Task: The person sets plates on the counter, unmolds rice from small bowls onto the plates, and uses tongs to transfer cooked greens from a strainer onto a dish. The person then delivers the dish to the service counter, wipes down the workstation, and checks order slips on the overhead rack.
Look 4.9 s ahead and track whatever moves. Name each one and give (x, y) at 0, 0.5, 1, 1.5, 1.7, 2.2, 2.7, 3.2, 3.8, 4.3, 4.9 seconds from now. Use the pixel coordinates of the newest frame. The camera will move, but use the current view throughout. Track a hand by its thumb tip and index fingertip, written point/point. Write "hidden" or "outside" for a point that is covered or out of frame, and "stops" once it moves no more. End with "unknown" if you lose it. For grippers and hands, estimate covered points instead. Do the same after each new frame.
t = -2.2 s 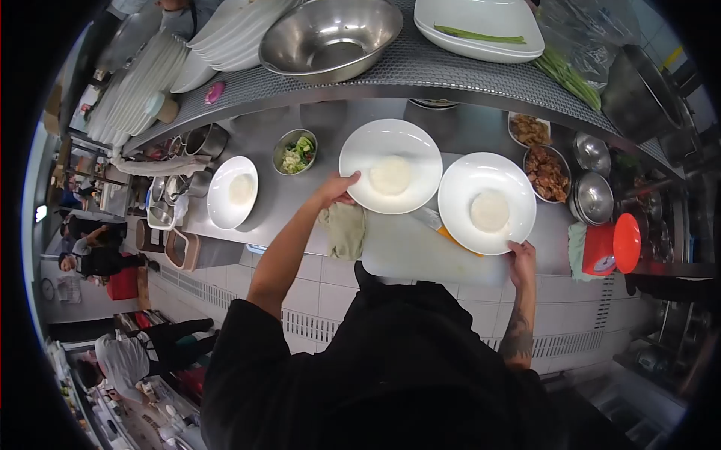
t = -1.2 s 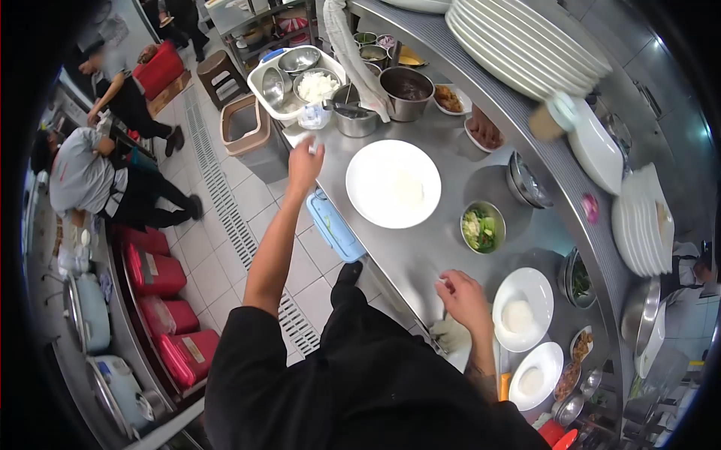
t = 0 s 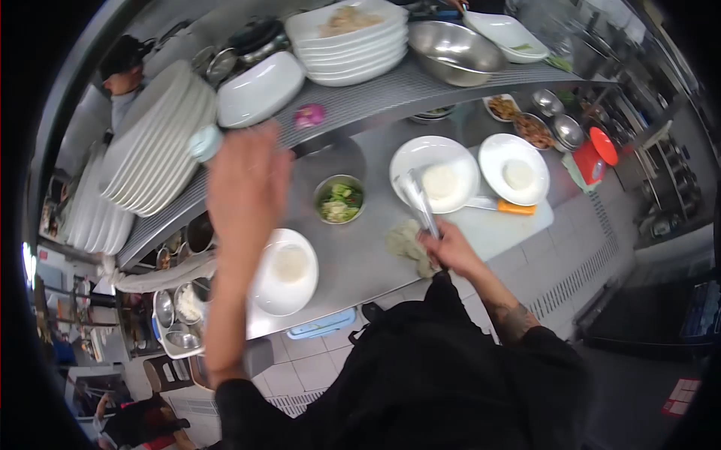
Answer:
metal tongs: (420, 206) hidden hidden hidden (503, 205) (422, 240) (404, 259) (382, 292) (382, 284) (355, 227) (333, 219)
small square white dish: (259, 89) (253, 90) (355, 261) (353, 234) (343, 218) (337, 214) stops
steel strainer with handles: (433, 114) (428, 111) (424, 109) (455, 123) (449, 187) (374, 270) stops
cooked leafy greens: (431, 105) (431, 105) (431, 105) (449, 129) (438, 196) (372, 268) (370, 273) (361, 278) (360, 283) (348, 229) (341, 219)
left hand: (283, 158)/(276, 127) (250, 128)/(254, 114) (365, 310)/(366, 296) (360, 263)/(359, 258) (345, 246)/(347, 243) (342, 295)/(345, 300) (343, 297)/(346, 296) (344, 298)/(348, 298) (349, 303)/(349, 308) (354, 307)/(353, 314) (356, 308)/(354, 317)
right hand: (420, 236)/(424, 237) (445, 106)/(443, 112) (440, 105)/(441, 106) (490, 134)/(493, 140) (490, 206)/(491, 210) (420, 261)/(432, 264) (416, 268)/(428, 262) (390, 298)/(403, 292) (399, 289)/(406, 289) (377, 231)/(388, 238) (343, 217)/(359, 212)

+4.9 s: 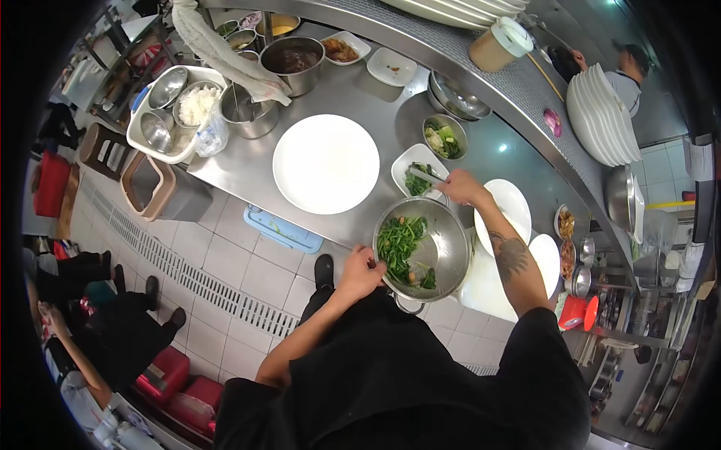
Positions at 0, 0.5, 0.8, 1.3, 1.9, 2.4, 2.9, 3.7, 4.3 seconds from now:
metal tongs: (427, 175) (464, 181) (438, 237) (405, 263) (431, 251) (453, 226) (479, 195) (469, 184) (443, 175)
left hand: (383, 264)/(373, 269) (384, 262)/(375, 266) (381, 261)/(373, 266) (383, 264)/(381, 261) (385, 265)/(382, 264) (382, 258)/(374, 260) (324, 257)/(322, 260) (297, 264)/(297, 266) (319, 265)/(317, 266)
right hand: (438, 184)/(450, 193) (477, 194)/(485, 192) (446, 247)/(453, 253) (409, 277)/(421, 278) (441, 278)/(443, 268) (463, 278)/(462, 275) (491, 219)/(496, 212) (481, 199)/(490, 191) (464, 186)/(463, 182)

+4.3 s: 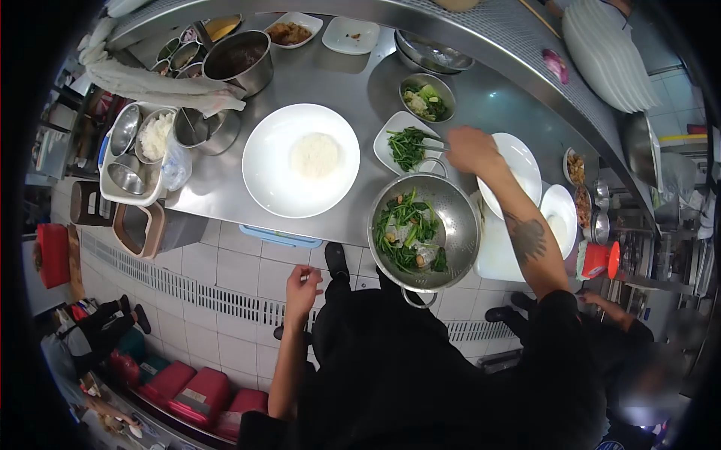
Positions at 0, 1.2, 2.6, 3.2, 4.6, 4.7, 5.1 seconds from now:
metal tongs: (431, 144) (413, 142) (463, 249) (429, 260) (441, 235) (444, 234) (469, 224)
left hand: (317, 271)/(316, 271) (314, 291)/(313, 293) (383, 251)/(377, 254) (380, 247)/(372, 250) (384, 254)/(375, 258) (383, 254)/(375, 257) (341, 247)/(336, 248)
right hand: (458, 153)/(457, 147) (434, 151)/(441, 147) (472, 260)/(481, 274) (437, 272)/(446, 258) (444, 253)/(453, 246) (451, 253)/(459, 244) (482, 253)/(488, 242)

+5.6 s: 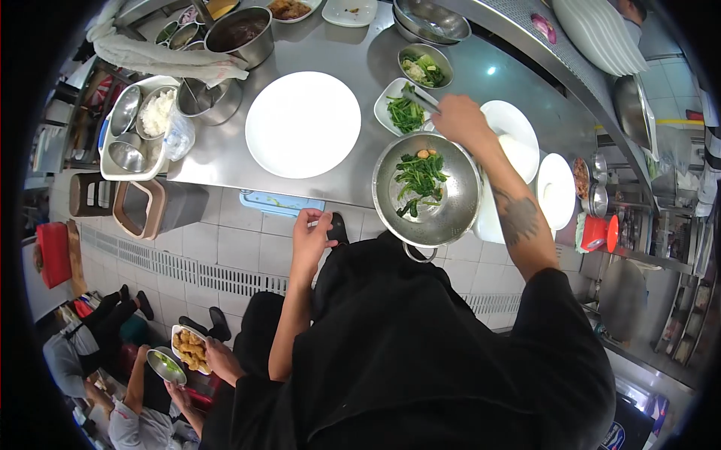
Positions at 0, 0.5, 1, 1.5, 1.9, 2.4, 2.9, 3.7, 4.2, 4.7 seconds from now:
metal tongs: (422, 99) (462, 184) (419, 188) (465, 164) (464, 174) (463, 186) (430, 191) (474, 205) stops
small steel bowl of chopped vegetables: (425, 66) (425, 66) (425, 66) (425, 66) (425, 66) (425, 66) (425, 66) (452, 63) hidden hidden
steel bowl of fried meat: (581, 178) (581, 178) (581, 178) (581, 178) (581, 178) (581, 178) (581, 178) (581, 178) (586, 165) (624, 178)
left hand: (329, 213)/(326, 215) (366, 208)/(364, 206) (383, 203)/(375, 204) (337, 211)/(333, 208) (298, 215)/(295, 213) (311, 222)/(311, 220) (390, 89)/(389, 90) (433, 49)/(428, 51) (528, 80)/(526, 84) (560, 116)/(554, 118)
right hand: (437, 114)/(443, 111) (474, 186)/(481, 199) (426, 211)/(435, 200) (477, 192)/(482, 180) (432, 124)/(433, 120) (476, 203)/(489, 212) (440, 213)/(448, 200) (586, 211)/(581, 210) (585, 168)/(583, 164) (597, 190)/(596, 188)

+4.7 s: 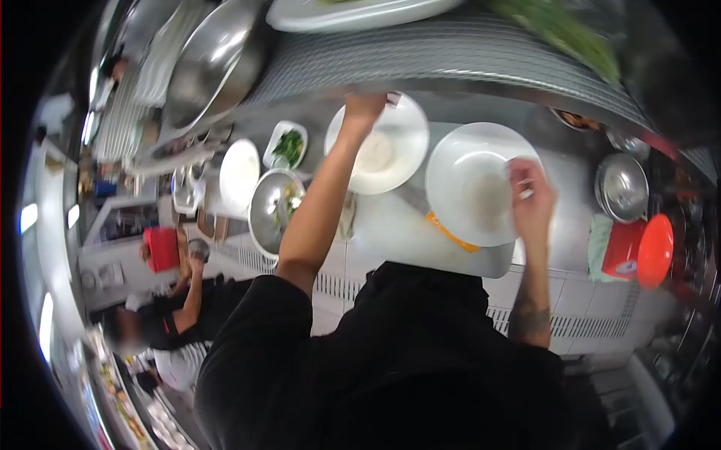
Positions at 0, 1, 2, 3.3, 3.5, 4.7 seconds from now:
steel bowl of fried meat: (578, 119) (578, 119) (529, 97) (554, 78) hidden hidden
pale green wiping cloth: (346, 216) (463, 257) (576, 118) (540, 245) (551, 298) (573, 269)
left hand: (385, 77)/(389, 83) (378, 323)/(400, 310) (480, 70)/(483, 70) (532, 69)/(529, 65) (515, 83)/(517, 82) (520, 302)/(528, 292)
right hand: (513, 169)/(511, 165) (446, 277)/(472, 249) (580, 100)/(591, 99) (551, 267)/(546, 269) (558, 310)/(554, 308) (554, 320)/(556, 314)

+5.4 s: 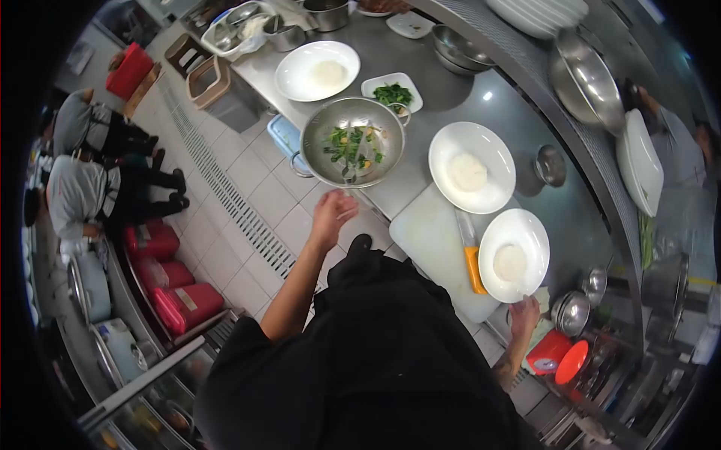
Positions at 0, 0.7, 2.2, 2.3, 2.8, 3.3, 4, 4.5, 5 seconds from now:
round white plate with rice: (472, 166) (473, 168) (486, 130) (505, 142) (541, 184) stops
round white plate with rice: (514, 255) (528, 254) (576, 237) stops
empty steel bowl: (550, 165) (550, 165) (557, 184) (563, 251) (531, 387) outside hidden hidden hidden
empty steel bowl: hidden hidden hidden hidden (557, 272) (548, 260) (571, 312) stops
left hand: (337, 192)/(344, 191) (440, 182)/(435, 190) (486, 136)/(483, 140) (509, 139)/(505, 141) (554, 209)/(537, 200) (551, 248)/(550, 238) (576, 311)/(580, 305) (273, 92)/(271, 102) (287, 84)/(290, 84)
right hand: (527, 295)/(529, 292) (530, 293)/(533, 286) (556, 199)/(552, 201) (554, 266)/(551, 263) (513, 402)/(513, 399) outside outside/(609, 447) (578, 340)/(579, 336) (543, 283)/(541, 279)

